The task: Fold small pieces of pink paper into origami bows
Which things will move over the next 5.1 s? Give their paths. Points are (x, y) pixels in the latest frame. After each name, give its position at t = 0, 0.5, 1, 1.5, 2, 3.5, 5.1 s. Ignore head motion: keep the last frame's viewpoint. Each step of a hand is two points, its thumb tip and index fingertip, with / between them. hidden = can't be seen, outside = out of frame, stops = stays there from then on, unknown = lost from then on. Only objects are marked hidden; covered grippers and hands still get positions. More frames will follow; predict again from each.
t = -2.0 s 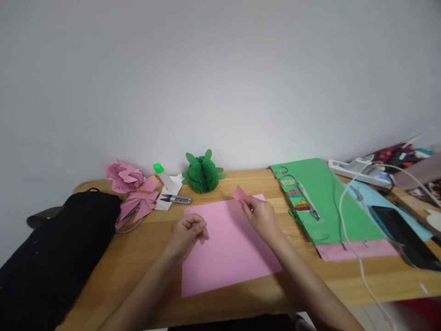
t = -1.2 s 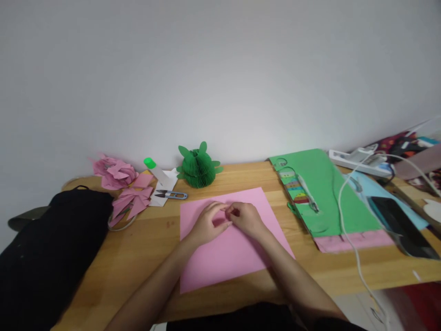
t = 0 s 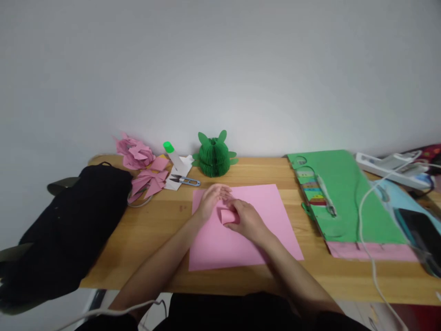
small pink paper square: (228, 214) (233, 204) (236, 203) (237, 199) (236, 200) (233, 191) (264, 184)
left hand: (226, 189)/(229, 185) (237, 201)/(237, 198) (235, 201)/(235, 200) (235, 199)/(231, 202) (234, 197)/(231, 199) (230, 194)/(230, 188) (257, 207)/(267, 168)
right hand: (223, 217)/(224, 207) (226, 210)/(226, 203) (234, 200)/(234, 197) (236, 199)/(237, 196) (237, 198)/(238, 195) (236, 195)/(234, 190) (280, 196)/(291, 172)

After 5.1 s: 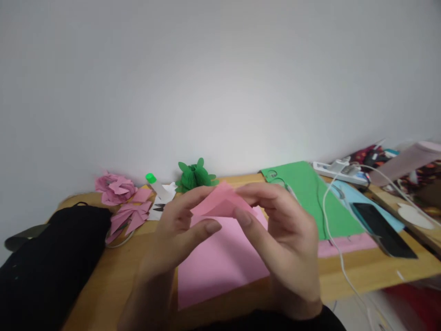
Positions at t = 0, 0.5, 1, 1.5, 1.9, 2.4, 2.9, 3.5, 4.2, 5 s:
small pink paper square: (223, 201) (224, 188) (208, 190) (208, 186) (215, 189) (217, 189) (217, 191) stops
right hand: (235, 209)/(234, 191) (236, 196)/(231, 196) (216, 197)/(217, 200) (214, 189)/(213, 180) (221, 187)/(219, 188) (222, 189)/(221, 192) (221, 188)/(218, 190) (220, 192)/(219, 191) stops

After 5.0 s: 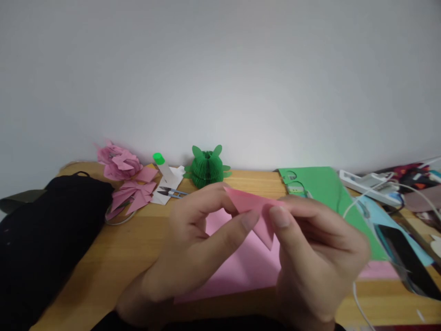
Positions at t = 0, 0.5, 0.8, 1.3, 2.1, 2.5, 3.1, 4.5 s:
left hand: (256, 213)/(247, 233) (255, 212)/(242, 236) (255, 213)/(239, 236) (255, 211)/(256, 229) (254, 210)/(264, 220) (255, 211)/(262, 222) (255, 212)/(254, 230) (254, 210)/(255, 228)
right hand: (261, 211)/(269, 214) (263, 210)/(269, 214) (260, 209)/(269, 215) (261, 209)/(268, 210) (256, 213)/(265, 213) (260, 208)/(266, 213) (259, 206)/(263, 213) (257, 208)/(258, 221)

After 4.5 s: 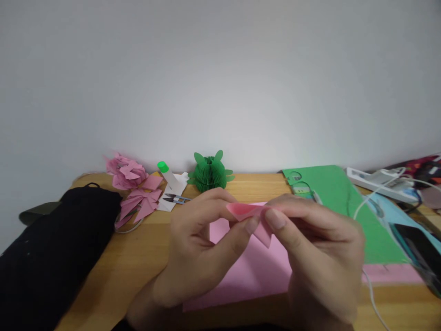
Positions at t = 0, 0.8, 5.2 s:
left hand: (256, 215)/(258, 233) (262, 212)/(267, 230) (249, 198)/(250, 205)
right hand: (259, 214)/(260, 227) (258, 215)/(259, 223) (270, 208)/(274, 216)

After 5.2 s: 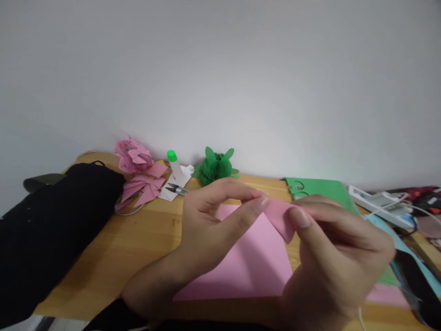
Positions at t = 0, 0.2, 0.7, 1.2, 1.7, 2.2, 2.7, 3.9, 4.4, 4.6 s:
small pink paper square: (280, 215) (279, 216) (276, 211) (256, 208) (258, 200) (253, 207) (259, 203) (259, 201) (260, 204) (262, 206)
left hand: (269, 198)/(271, 205) (267, 196)/(265, 202) (258, 193)/(260, 197) (253, 184)/(256, 197) (261, 191)/(256, 215) (243, 182)/(248, 199) (258, 196)/(246, 218) (277, 217)/(248, 237) (284, 229)/(250, 243) (287, 243)/(249, 250)
right hand: (285, 210)/(291, 219) (282, 210)/(289, 218) (279, 208)/(282, 218) (263, 206)/(267, 221) (263, 202)/(264, 215) (261, 206)/(264, 223) (263, 201)/(266, 218) (261, 206)/(278, 225) (263, 206)/(280, 224) (265, 206)/(282, 225)

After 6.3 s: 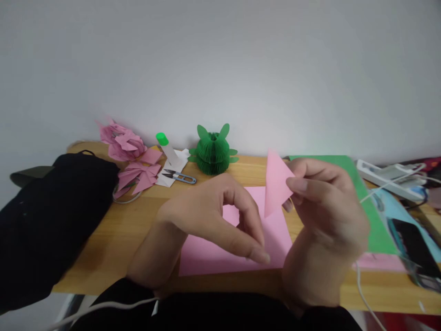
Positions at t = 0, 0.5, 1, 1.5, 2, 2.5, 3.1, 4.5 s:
small pink paper square: (277, 182) (279, 181) (278, 181) (278, 182) (282, 177) (283, 182) (280, 174) (288, 190)
left hand: (268, 272)/(263, 265) (273, 219)/(276, 241) (274, 221)/(264, 236) (277, 225)/(261, 231) (276, 216)/(255, 227) (285, 222)/(261, 225) (267, 176)/(259, 199) (263, 181)/(261, 202)
right hand: (278, 178)/(297, 199) (285, 178)/(299, 203) (279, 179)/(298, 201) (280, 179)/(298, 201) (287, 176)/(300, 198) (289, 181)/(299, 205) (287, 181)/(297, 206) (286, 175)/(299, 191)

